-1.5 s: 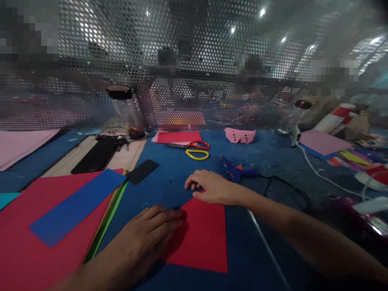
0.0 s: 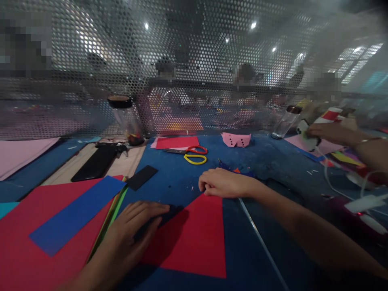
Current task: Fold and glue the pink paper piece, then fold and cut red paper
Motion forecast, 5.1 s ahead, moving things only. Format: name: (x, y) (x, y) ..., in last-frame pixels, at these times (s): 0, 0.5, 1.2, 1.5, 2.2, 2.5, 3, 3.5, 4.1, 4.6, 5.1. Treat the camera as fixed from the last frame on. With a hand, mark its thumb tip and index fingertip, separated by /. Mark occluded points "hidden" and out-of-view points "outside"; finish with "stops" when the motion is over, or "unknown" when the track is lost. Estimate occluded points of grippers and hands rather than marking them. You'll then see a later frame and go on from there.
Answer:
creased red paper square: (194, 238) (190, 191) (180, 204) (175, 214) (165, 223) (164, 223) (161, 222) (153, 206) (157, 202) (154, 208) (163, 216)
left hand: (159, 220)/(168, 211) (148, 195)/(143, 181) (143, 195)/(141, 211) (142, 193)/(144, 201) (141, 191)/(139, 201) (142, 192)/(138, 202) (141, 189)/(135, 201) (139, 187)/(135, 200) (149, 194)/(152, 191) (147, 194)/(148, 196) (146, 193)/(151, 189)
right hand: (207, 191)/(205, 193) (217, 164)/(217, 165) (209, 178)/(207, 178) (206, 193)/(202, 189) (200, 250)/(180, 203) (195, 240)/(177, 203) (192, 243)/(176, 208) (193, 212)/(189, 212) (195, 205)/(192, 205) (190, 213)/(190, 209) (196, 196)/(195, 204)

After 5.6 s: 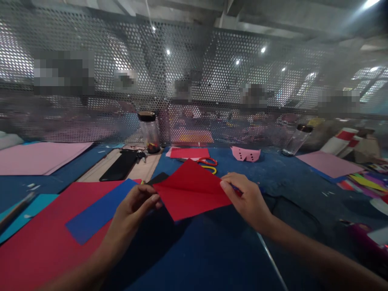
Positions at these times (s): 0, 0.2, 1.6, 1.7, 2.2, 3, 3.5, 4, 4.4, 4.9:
creased red paper square: (191, 191) (191, 201) (174, 239) (176, 236) (186, 224) (175, 218) (172, 210) (174, 205) (178, 205) (182, 188)
red and yellow handled scissors: (204, 163) (204, 163) (204, 163) (204, 163) (204, 163) (201, 165) (227, 160) (229, 201) (237, 190) (247, 183)
left hand: (160, 195)/(156, 195) (164, 208)/(165, 208) unknown
right hand: (223, 183)/(220, 188) (225, 187)/(218, 188) (206, 202)/(191, 208) (207, 203)/(196, 200) (213, 187)/(212, 183) (204, 168)/(204, 163) (216, 170)/(223, 182) (215, 204)/(217, 221) (218, 199)/(223, 201) (225, 185)/(231, 189)

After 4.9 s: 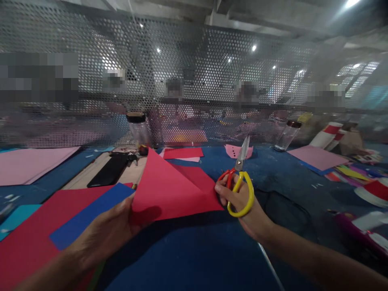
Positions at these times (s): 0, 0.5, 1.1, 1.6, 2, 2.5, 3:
creased red paper square: (173, 189) (166, 198) (177, 186) (164, 172) (152, 165) stops
red and yellow handled scissors: (238, 181) (238, 181) (235, 189) (218, 210) (208, 219) (204, 223) (206, 219)
left hand: (131, 197)/(149, 190) outside/(171, 221) (184, 196)/(188, 192) (172, 176)/(173, 177) (164, 172)/(164, 171) (160, 171)/(159, 170) (167, 175)/(166, 175)
right hand: (216, 184)/(223, 187) (219, 182)/(222, 184) (210, 193)/(218, 192) (208, 232)/(201, 217) (204, 249)/(197, 235) (203, 243)/(205, 248) (202, 240)/(203, 246)

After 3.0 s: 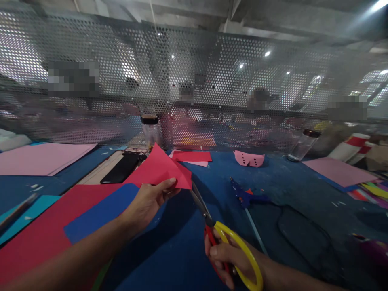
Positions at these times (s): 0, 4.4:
creased red paper square: (161, 169) (155, 176)
left hand: (176, 179)/(175, 179) (181, 186)/(181, 188)

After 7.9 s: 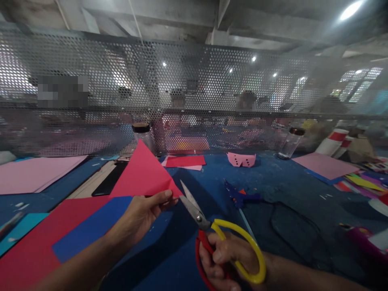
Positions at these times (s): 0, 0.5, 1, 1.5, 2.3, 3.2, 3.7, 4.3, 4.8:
creased red paper square: (144, 175) (143, 174) (143, 174) (143, 175) (144, 175) (146, 191) (141, 197) (150, 213) (151, 201)
red and yellow handled scissors: (210, 231) (211, 231) (211, 229) (210, 231) (216, 221) (191, 166) stops
left hand: (173, 191)/(172, 195) (173, 191)/(173, 195) (173, 191)/(172, 195) (173, 192)/(174, 195) (170, 190)/(170, 193) (169, 223)/(171, 208) (169, 246)/(170, 234) (155, 273)/(148, 283) unknown
right hand: (216, 263)/(212, 265) (216, 264)/(212, 263) (217, 262)/(213, 262) (216, 263)/(214, 260) (220, 248)/(217, 250) (193, 165)/(193, 160) (200, 174)/(191, 158) (191, 203)/(158, 208) (208, 194)/(200, 198)

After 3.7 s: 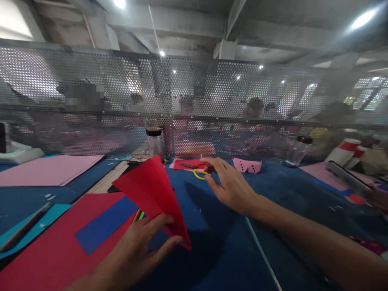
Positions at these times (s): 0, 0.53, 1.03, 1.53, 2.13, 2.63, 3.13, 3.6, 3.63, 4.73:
creased red paper square: (155, 194) (163, 208) (170, 194) (188, 218) (190, 249) (191, 253) (190, 257) stops
left hand: (179, 240)/(179, 230) (168, 260)/(162, 267) unknown
right hand: (208, 176)/(201, 161) (200, 201)/(175, 202) (216, 193)/(210, 196) (217, 186)/(218, 190) (206, 212)/(207, 216) (212, 209)/(209, 208) (212, 212)/(208, 211) stops

